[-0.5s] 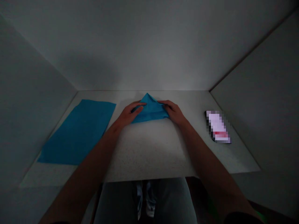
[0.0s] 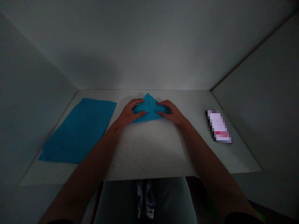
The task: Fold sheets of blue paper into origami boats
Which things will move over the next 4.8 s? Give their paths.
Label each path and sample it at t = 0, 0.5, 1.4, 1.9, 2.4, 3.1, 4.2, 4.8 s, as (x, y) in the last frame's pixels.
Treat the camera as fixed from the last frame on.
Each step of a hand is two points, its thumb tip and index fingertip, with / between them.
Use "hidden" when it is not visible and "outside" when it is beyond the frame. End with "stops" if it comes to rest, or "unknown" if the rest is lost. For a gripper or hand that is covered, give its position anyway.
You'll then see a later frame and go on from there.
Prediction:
blue paper sheet: (149, 110) (151, 108) (150, 111) (150, 110) (151, 110) (153, 103) (153, 100) (153, 100)
left hand: (146, 112)/(145, 102) (146, 118)/(147, 107) (139, 109)/(140, 105) (140, 109)/(138, 108) (142, 112)/(136, 107) (137, 105)/(132, 102) (137, 102)/(135, 102) (136, 99)/(134, 102)
right hand: (157, 113)/(156, 104) (157, 119)/(157, 104) (163, 109)/(161, 103) (165, 106)/(167, 105) (162, 108)/(167, 108) (168, 100)/(172, 98) (167, 101)/(168, 98) (165, 103)/(167, 102)

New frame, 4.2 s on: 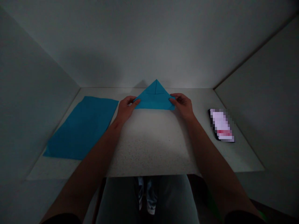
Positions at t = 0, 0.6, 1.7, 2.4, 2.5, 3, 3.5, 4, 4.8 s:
blue paper sheet: (156, 98) (155, 98) (154, 97) (156, 104) (156, 103) (156, 94) (154, 95) (155, 98) (152, 108)
left hand: (139, 100)/(137, 100) (138, 97)/(136, 100) (138, 97)/(136, 101) (135, 101)/(139, 98) (136, 103)/(139, 97) (141, 99)/(136, 100) (144, 105)/(140, 100) (143, 102)/(139, 103) (149, 114)/(140, 115)
right hand: (170, 99)/(170, 96) (167, 101)/(169, 100) (170, 99)/(172, 101) (173, 98)/(171, 97) (172, 99)/(170, 97) (170, 98)/(173, 99) (168, 100)/(170, 95) (168, 99)/(169, 95) (159, 112)/(154, 110)

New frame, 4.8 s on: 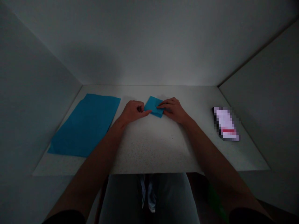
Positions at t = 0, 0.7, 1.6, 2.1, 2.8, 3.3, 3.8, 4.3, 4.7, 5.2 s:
blue paper sheet: (155, 106) (156, 113) (156, 109) (151, 102) (153, 105) (157, 101) (158, 103) (157, 102) (157, 104) (161, 104)
left hand: (152, 112)/(142, 113) (148, 111)/(151, 103) (148, 106)/(148, 106) (143, 98)/(141, 97) (147, 99)/(146, 98) (147, 100)/(149, 97) (148, 101)/(148, 99) (150, 103)/(148, 101) (150, 107)/(149, 104) (152, 107)/(150, 101)
right hand: (161, 110)/(156, 108) (163, 107)/(163, 104) (165, 104)/(165, 104) (162, 105)/(160, 98) (162, 107)/(160, 99) (165, 102)/(165, 102) (167, 101)/(166, 99) (165, 103)/(164, 98) (164, 103)/(165, 101) (162, 104)/(163, 104)

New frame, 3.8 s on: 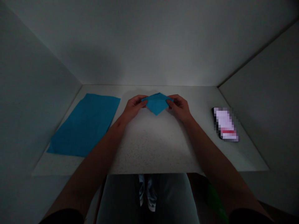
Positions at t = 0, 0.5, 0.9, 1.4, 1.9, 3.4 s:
left hand: (148, 101)/(148, 99) (150, 103)/(148, 101) (150, 107)/(149, 104) (152, 107)/(150, 101) (156, 112)/(155, 105) (153, 108)/(151, 101)
right hand: (167, 101)/(166, 99) (165, 103)/(164, 98) (164, 103)/(165, 101) (162, 104)/(163, 104) (161, 106)/(161, 100) (161, 106)/(160, 106)

